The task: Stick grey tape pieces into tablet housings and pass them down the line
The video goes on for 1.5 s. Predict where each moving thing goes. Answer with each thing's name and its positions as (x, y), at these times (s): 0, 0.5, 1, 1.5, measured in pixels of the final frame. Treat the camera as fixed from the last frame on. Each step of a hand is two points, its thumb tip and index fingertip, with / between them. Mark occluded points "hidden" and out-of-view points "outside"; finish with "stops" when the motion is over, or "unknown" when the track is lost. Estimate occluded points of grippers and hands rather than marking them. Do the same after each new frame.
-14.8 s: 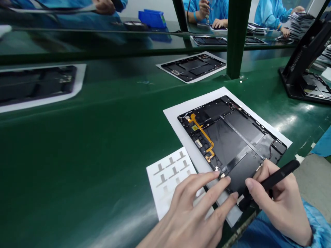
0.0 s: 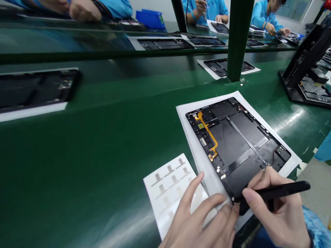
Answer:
black tweezers: (274, 192) (276, 192) (278, 195) (278, 198)
small grey tape piece: (234, 200) (239, 204) (239, 202) (241, 205)
left hand: (222, 220)/(242, 212) (214, 211)/(236, 205) (228, 217)/(236, 201) (217, 217)/(243, 210)
right hand: (243, 190)/(254, 208) (247, 187)/(263, 212) (245, 196)/(254, 213) (248, 199)/(254, 215)

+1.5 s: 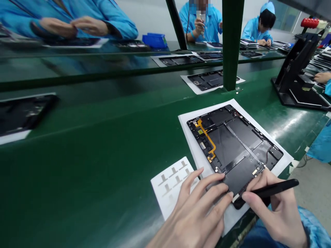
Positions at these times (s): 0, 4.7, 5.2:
black tablet housing on white liner: (211, 80) (170, 87) (234, 146)
left hand: (214, 207)/(237, 203) (156, 81)/(161, 86) (280, 169)/(291, 202)

